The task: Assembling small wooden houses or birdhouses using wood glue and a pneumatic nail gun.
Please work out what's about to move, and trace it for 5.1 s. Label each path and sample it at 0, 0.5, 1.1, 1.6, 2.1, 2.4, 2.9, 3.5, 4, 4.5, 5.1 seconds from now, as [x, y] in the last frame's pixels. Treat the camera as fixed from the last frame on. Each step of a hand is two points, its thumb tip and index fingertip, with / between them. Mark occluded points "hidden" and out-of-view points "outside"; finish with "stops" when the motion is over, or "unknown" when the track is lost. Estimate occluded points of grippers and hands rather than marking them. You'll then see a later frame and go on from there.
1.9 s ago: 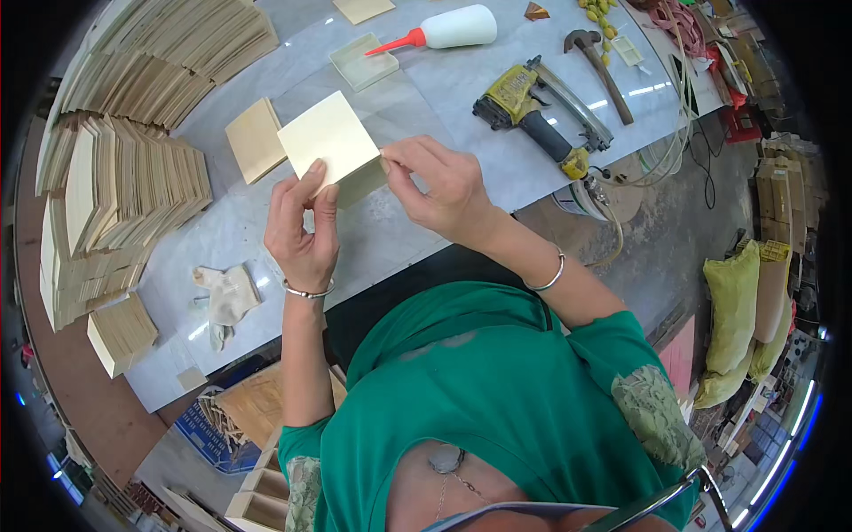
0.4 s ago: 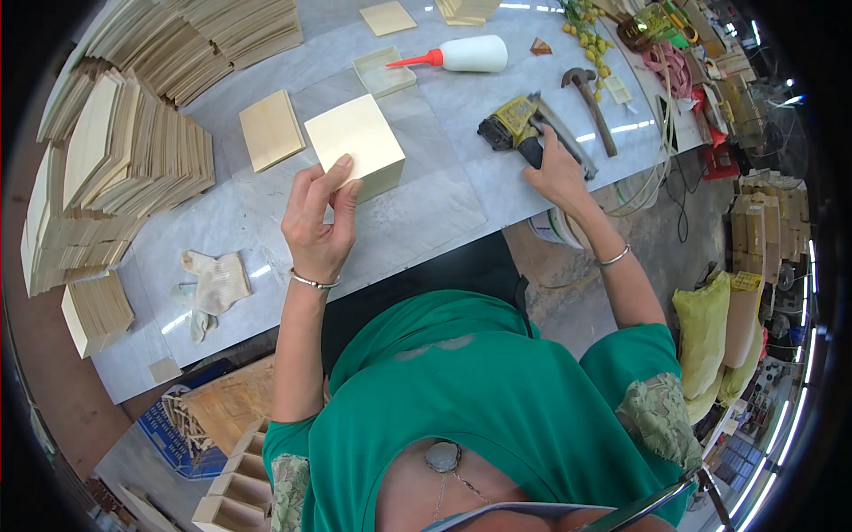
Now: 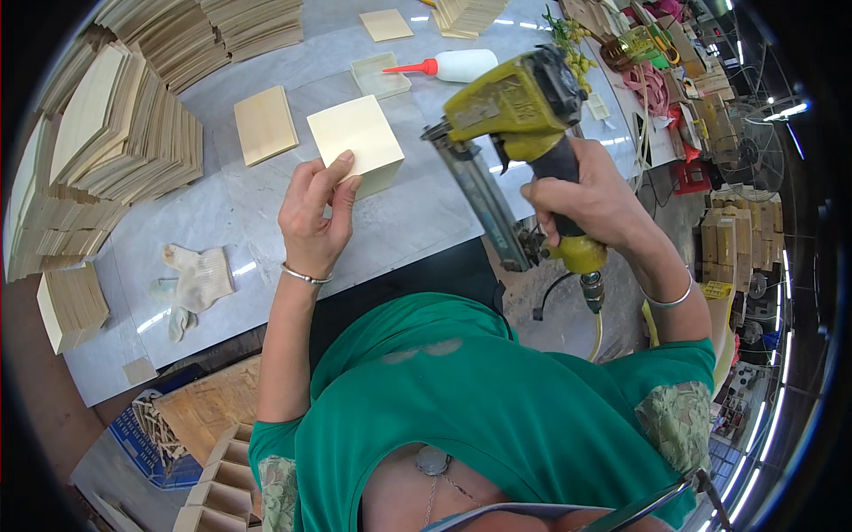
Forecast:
yellow pneumatic nail gun: [522, 140] [497, 142] [468, 147] [438, 152] [434, 155] [415, 157] [389, 168] [502, 137] [529, 138] [526, 157] [526, 157]
white glue bottle with red nozzle: [459, 65] [459, 65] [459, 65] [459, 65] [459, 65] [459, 65] [459, 65] [459, 65] [459, 65] [458, 72] [505, 71]
wooden frame of joined panels: [362, 150] [363, 149] [359, 146] [357, 149] [360, 152] [359, 150] [355, 149] [357, 148] [360, 190] [344, 189] [361, 176]
left hand: [354, 177]/[350, 154] [360, 177]/[356, 153] [360, 177]/[357, 153] [357, 177]/[355, 153] [327, 168]/[328, 155] [348, 143]/[344, 151] [349, 142]/[344, 154] [341, 140]/[339, 152] [317, 166]/[302, 190] [373, 231]/[383, 204] [344, 203]/[342, 195]
right hand: [537, 184]/[530, 177] [510, 205]/[506, 192] [489, 215]/[482, 199] [483, 219]/[489, 215] [489, 219]/[488, 211] [482, 223]/[482, 207] [458, 231]/[462, 212] [525, 185]/[530, 175] [521, 168]/[540, 138] [473, 64]/[485, 52] [532, 68]/[522, 58]

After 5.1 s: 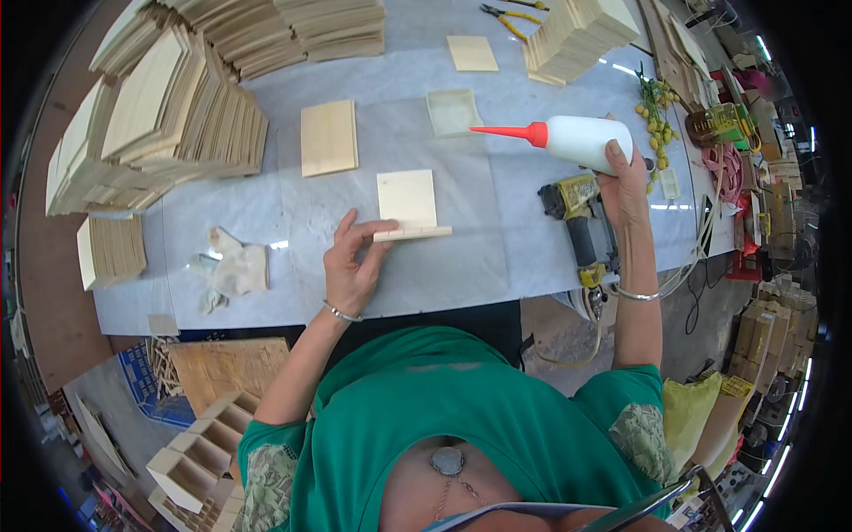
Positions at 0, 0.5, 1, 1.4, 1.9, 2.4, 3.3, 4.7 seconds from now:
white glue bottle with red nozzle: [578, 140] [508, 194] [501, 195] [532, 196] [579, 203] [552, 135] [532, 121] [532, 121]
wooden frame of joined panels: [410, 217] [411, 212] [411, 211] [411, 211] [410, 211] [410, 214] [413, 223] [426, 232]
small square wooden panel: [471, 53] [471, 53] [471, 53] [471, 53] [471, 53] [471, 53] [478, 49] [416, 186]
left hand: [389, 237]/[389, 229] [395, 234]/[391, 227] [397, 234]/[390, 225] [396, 235]/[389, 228] [393, 235]/[388, 227] [388, 238]/[390, 230] [391, 256]/[393, 239] [402, 227]/[396, 202]
right hand: [607, 141]/[599, 124] [552, 181]/[554, 129] [543, 191]/[556, 125] [567, 196]/[576, 129] [608, 203]/[622, 143] [588, 117]/[568, 119] [469, 67]/[501, 50] [437, 175]/[427, 184]

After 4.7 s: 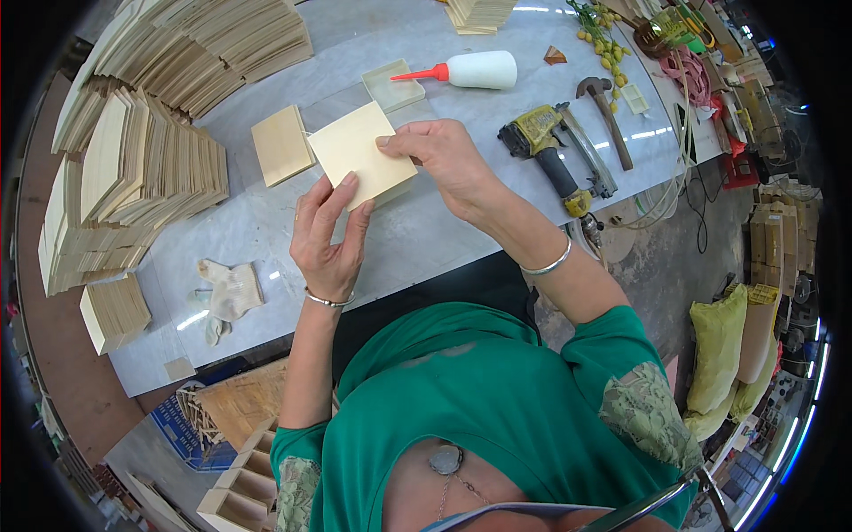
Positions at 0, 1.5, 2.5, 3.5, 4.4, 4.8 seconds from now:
yellow pneumatic nail gun: [551, 146] [551, 146] [548, 140] [505, 146] [452, 158] [450, 161]
small square wooden panel: [361, 154] [364, 149] [361, 151] [353, 154] [345, 154] [342, 157]
right hand: [384, 141]/[378, 153] [422, 182]/[421, 170] [549, 172]/[570, 134] [515, 206]/[534, 210] [486, 226]/[496, 218] [488, 228]/[498, 220]

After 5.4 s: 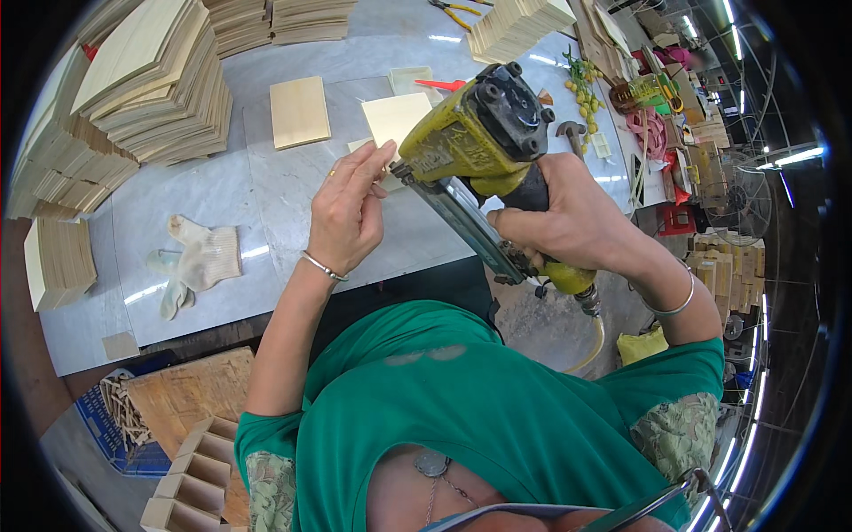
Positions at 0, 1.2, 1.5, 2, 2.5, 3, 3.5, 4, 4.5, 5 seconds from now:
yellow pneumatic nail gun: [490, 160] [548, 157] [532, 155] [532, 165] stops
white glue bottle with red nozzle: [461, 86] [461, 86] [461, 86] [483, 103] [534, 95] [481, 144] [454, 155] [445, 158] [441, 138] [437, 104]
wooden frame of joined panels: [391, 184] [357, 192] [355, 224] [368, 230] [375, 224] [382, 215] stops
small square wooden panel: [397, 124] [317, 143] [310, 190] [322, 201] [323, 196] [329, 190] stops
left hand: [363, 191]/[392, 144] [297, 195]/[296, 176] [311, 230]/[306, 218] [344, 247]/[302, 166] [360, 239]/[315, 159] [364, 232]/[319, 157] unknown
right hand: [506, 219]/[510, 211] [545, 184]/[561, 159] [517, 176]/[544, 153] [487, 97]/[491, 82] [557, 97]/[548, 79] [516, 122]/[497, 98] [478, 155]/[478, 103] [465, 163]/[471, 101] [464, 143]/[472, 83] [456, 104]/[470, 57]

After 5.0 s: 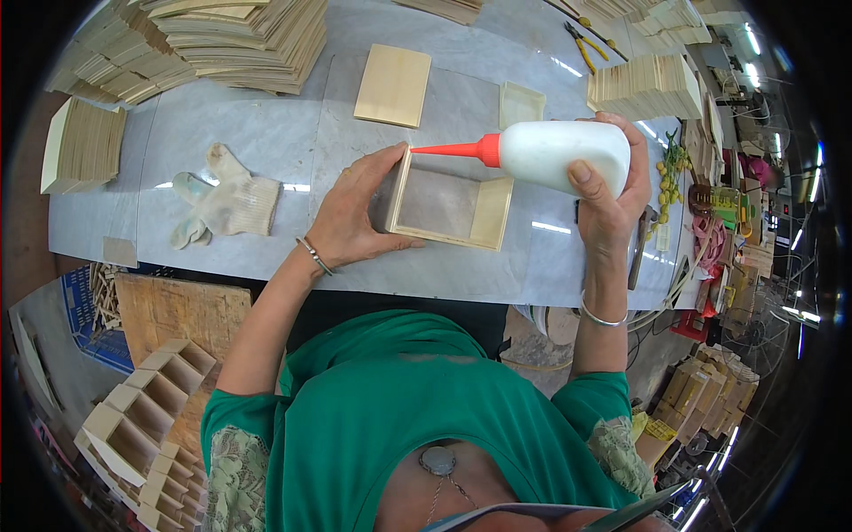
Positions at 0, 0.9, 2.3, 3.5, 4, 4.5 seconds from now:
white glue bottle with red nozzle: [552, 154] [551, 220] [615, 240] [616, 255] [609, 160] [571, 150]
right hand: [570, 163]/[601, 116] [568, 226]/[597, 165] [630, 249]/[653, 204] [622, 266]/[651, 222] [644, 161]/[625, 151] [599, 141]/[595, 139]

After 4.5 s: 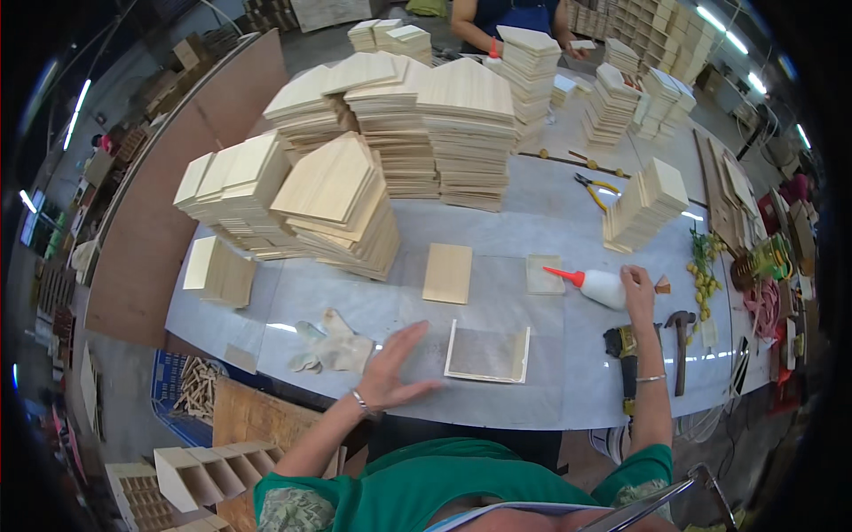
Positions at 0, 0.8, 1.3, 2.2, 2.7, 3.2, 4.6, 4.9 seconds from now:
house-shaped wooden panel: [324, 180] [316, 143] [275, 180] [449, 295] [465, 302] [473, 308] [486, 333] [492, 322]
left hand: [433, 380]/[421, 324] [290, 180]/[292, 165] [234, 194]/[248, 191] [386, 323]/[398, 304] [411, 340]/[415, 311] [427, 346]/[422, 314] [441, 366]/[440, 346] [448, 354]/[448, 339]
right hand: [621, 269]/[622, 268] [623, 318]/[625, 308] [433, 294]/[433, 271] [488, 332]/[492, 330] [506, 340]/[505, 336] [514, 339]/[514, 330] [522, 382]/[526, 369] [528, 364]/[534, 361]

